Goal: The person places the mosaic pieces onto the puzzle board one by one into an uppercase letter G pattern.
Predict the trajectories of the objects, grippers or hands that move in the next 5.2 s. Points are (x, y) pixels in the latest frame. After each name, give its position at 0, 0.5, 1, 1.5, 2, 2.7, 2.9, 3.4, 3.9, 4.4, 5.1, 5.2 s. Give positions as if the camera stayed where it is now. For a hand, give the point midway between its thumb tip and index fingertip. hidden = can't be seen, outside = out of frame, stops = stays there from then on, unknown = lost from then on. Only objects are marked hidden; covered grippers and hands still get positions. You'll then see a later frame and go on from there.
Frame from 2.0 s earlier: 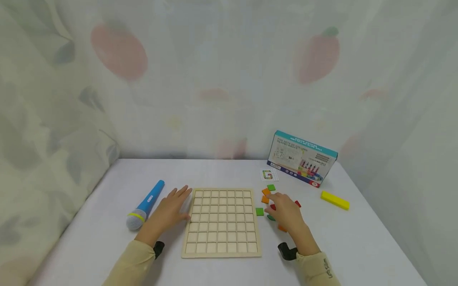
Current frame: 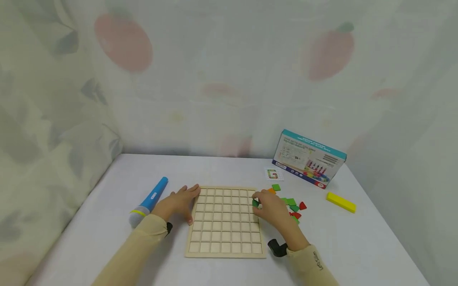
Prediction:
dark green quarter-circle tile: (255, 203) (226, 196) (210, 194) (211, 195) (211, 195) (210, 198) stops
right hand: (248, 205) (218, 198) (203, 195) (202, 196) (202, 198) (204, 200) (204, 202) (206, 203) (208, 199) (233, 195) (259, 212) (259, 213)

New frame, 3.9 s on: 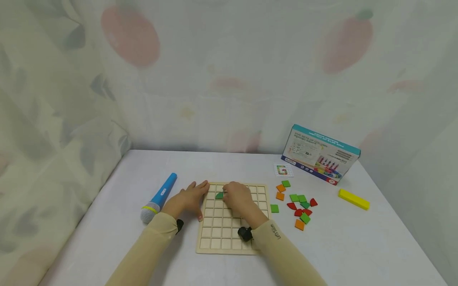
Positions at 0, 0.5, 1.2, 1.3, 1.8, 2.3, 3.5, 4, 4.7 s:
light green square tile: (274, 208) (274, 208) (274, 208) (275, 208) (270, 199) (239, 193) (228, 195) stops
right hand: (218, 195) (242, 192) (269, 209) (269, 210) (265, 202) (233, 196) (223, 199) (233, 192) (273, 195)

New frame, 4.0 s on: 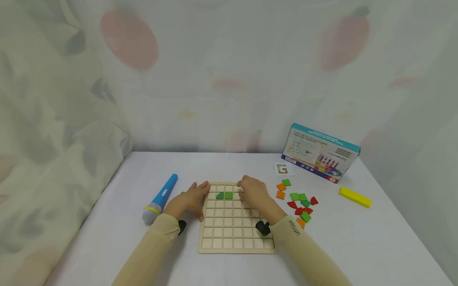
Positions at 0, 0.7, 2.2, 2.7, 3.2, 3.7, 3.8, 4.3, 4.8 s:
right hand: (234, 192) (273, 194) (234, 195) (231, 196) (230, 196) (242, 193) (249, 190) (283, 185) (299, 201)

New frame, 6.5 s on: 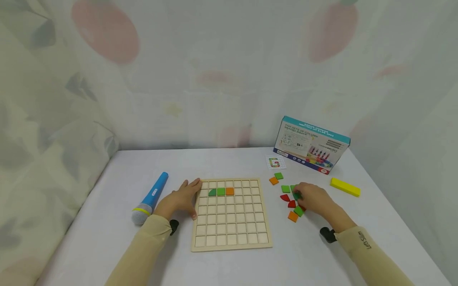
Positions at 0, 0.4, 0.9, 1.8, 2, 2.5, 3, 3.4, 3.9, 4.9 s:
dark green quarter-circle tile: (297, 195) (266, 182) (240, 189) stops
light green square tile: (293, 188) (293, 188) (293, 188) (293, 188) (293, 188) (293, 188) (293, 188) (280, 179) (227, 189) (211, 200)
right hand: (290, 199) (259, 186) (234, 192) (233, 193) (240, 191) (277, 187) (290, 190) (276, 183) (222, 192) (208, 202)

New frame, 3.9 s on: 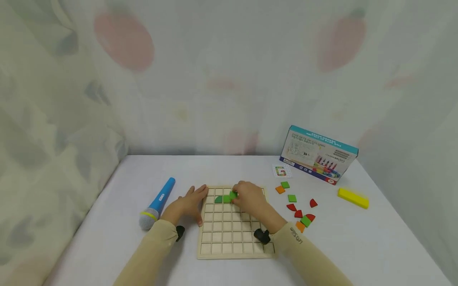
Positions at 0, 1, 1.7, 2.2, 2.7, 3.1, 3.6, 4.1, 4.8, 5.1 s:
light green square tile: (233, 195) (217, 206) stops
orange square tile: (280, 189) (280, 189) (280, 189) (279, 190) (257, 191) (224, 211) (217, 216) stops
right hand: (228, 198) (214, 208) (252, 197) (274, 190) (252, 193) (219, 213) (212, 217) (212, 218) (266, 197) (284, 196)

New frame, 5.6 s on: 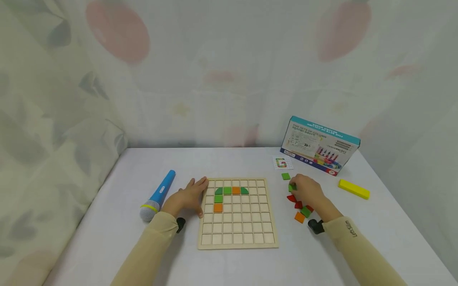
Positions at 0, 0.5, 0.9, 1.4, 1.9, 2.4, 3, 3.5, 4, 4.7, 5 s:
light green square tile: (292, 188) (257, 191) (221, 212) (217, 217) stops
right hand: (286, 190) (251, 194) (215, 215) (210, 219) (210, 220) (232, 209) (284, 202) (299, 209) (297, 211) (292, 207) (290, 207)

